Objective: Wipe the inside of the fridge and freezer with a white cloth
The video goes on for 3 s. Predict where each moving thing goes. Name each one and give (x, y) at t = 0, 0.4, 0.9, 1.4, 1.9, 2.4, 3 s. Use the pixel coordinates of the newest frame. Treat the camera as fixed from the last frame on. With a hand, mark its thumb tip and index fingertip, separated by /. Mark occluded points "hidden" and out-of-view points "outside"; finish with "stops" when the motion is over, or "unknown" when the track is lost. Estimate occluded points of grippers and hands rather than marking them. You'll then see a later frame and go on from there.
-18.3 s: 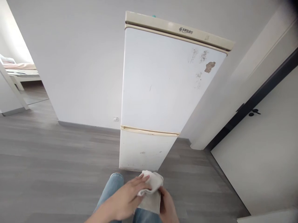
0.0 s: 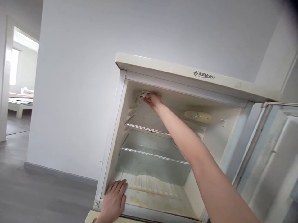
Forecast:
white cloth: (146, 97) (171, 103) (165, 99) (158, 97) (178, 102) (155, 96) (188, 104)
right hand: (148, 95)/(150, 92) (170, 102)/(172, 99) (167, 99)/(169, 95) (161, 96)/(163, 92) (179, 101)/(182, 97) (161, 95)/(163, 93) (190, 102)/(194, 99)

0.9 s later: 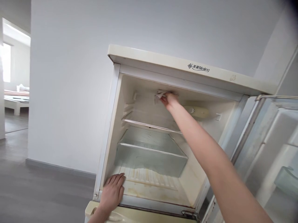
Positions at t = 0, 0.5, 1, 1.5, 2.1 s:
white cloth: (162, 95) (154, 92) (175, 97) (151, 91) (184, 99)
right hand: (163, 95)/(165, 91) (157, 91)/(159, 87) (175, 96)/(179, 93) (157, 90)/(160, 88) (186, 97)/(190, 94)

